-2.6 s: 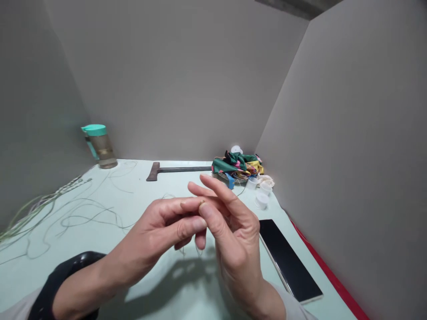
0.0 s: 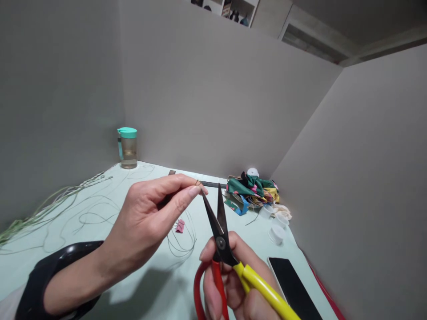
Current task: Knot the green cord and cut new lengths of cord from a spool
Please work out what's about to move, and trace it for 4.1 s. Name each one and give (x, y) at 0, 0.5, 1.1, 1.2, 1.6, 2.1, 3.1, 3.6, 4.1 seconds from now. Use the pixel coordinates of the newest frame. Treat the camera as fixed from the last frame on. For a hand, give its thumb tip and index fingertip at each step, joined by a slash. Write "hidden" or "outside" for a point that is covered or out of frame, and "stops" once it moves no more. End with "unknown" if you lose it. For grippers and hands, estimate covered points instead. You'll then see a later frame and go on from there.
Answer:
red and yellow scissors: (223, 253) (226, 253) (221, 247) (220, 246) (236, 223) (225, 231) (233, 236) stops
single green cord: (191, 236) (195, 235) (193, 237) (193, 236) (186, 252) (181, 253) (156, 167) (225, 151) hidden
bunch of green cords: (191, 236) (195, 235) (193, 237) (193, 236) (184, 254) (172, 258) (156, 167) (225, 151) hidden
left hand: (198, 187)/(208, 197) (202, 193)/(213, 199) (202, 201)/(216, 208) (201, 202)/(216, 209) (206, 204)/(215, 221) (212, 207)/(219, 226) unknown
right hand: (220, 233)/(200, 262) (212, 274)/(200, 262) unknown

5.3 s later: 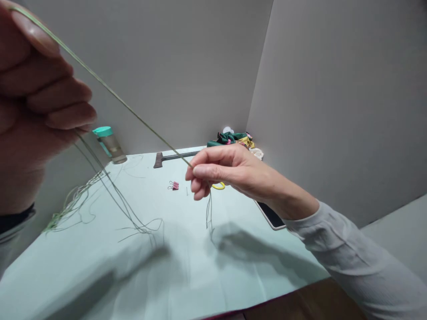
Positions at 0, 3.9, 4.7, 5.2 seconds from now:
single green cord: (127, 107) (180, 178) (154, 162) (150, 131)
bunch of green cords: (113, 93) (160, 148) (117, 123) (108, 180)
right hand: (189, 168)/(189, 181) (216, 208)/(219, 208) (214, 194)/(217, 200) (225, 179)/(226, 188)

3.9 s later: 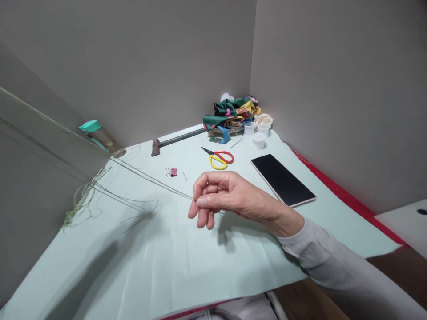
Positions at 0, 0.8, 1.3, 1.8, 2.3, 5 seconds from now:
single green cord: (133, 171) (99, 154) (72, 110) (99, 116) (96, 195) (212, 196)
bunch of green cords: (73, 133) (43, 118) (95, 183) (93, 181) (100, 188) (35, 114)
right hand: (194, 202)/(199, 201) (192, 184)/(202, 188) (208, 161)/(216, 171) (268, 132)/(275, 134) (250, 114)/(267, 124) unknown

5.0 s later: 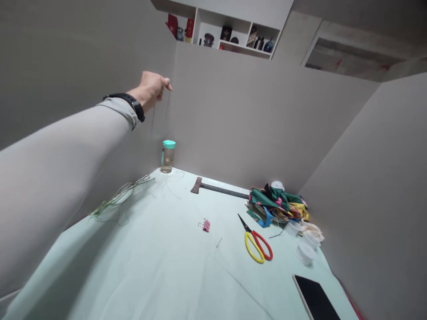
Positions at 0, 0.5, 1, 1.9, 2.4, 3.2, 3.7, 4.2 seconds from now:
single green cord: (244, 289) (229, 269) (203, 235) (228, 242) (226, 254) (233, 302) outside outside
bunch of green cords: (157, 124) (176, 169) (172, 182) stops
left hand: (172, 59)/(176, 64) (194, 127)/(191, 125) outside/(291, 317) (189, 227)/(178, 230) (186, 282)/(164, 290) unknown

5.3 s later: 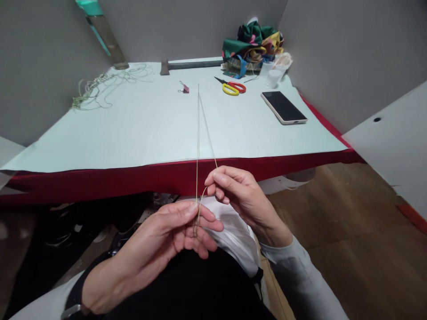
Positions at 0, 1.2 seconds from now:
single green cord: (199, 94) (201, 104)

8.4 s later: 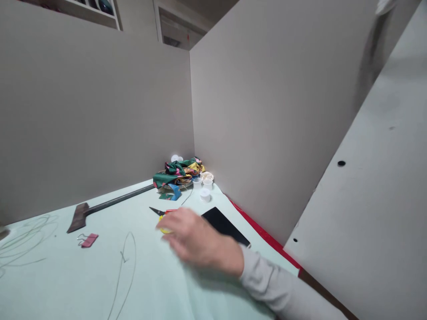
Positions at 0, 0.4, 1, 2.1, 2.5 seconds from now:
white cord spool: (206, 196) (194, 192) (174, 186) (109, 203) (113, 200)
right hand: (162, 238)/(156, 231) (197, 195)/(198, 186) (174, 182)/(175, 179) (117, 214)/(117, 191) (114, 199)/(119, 193)

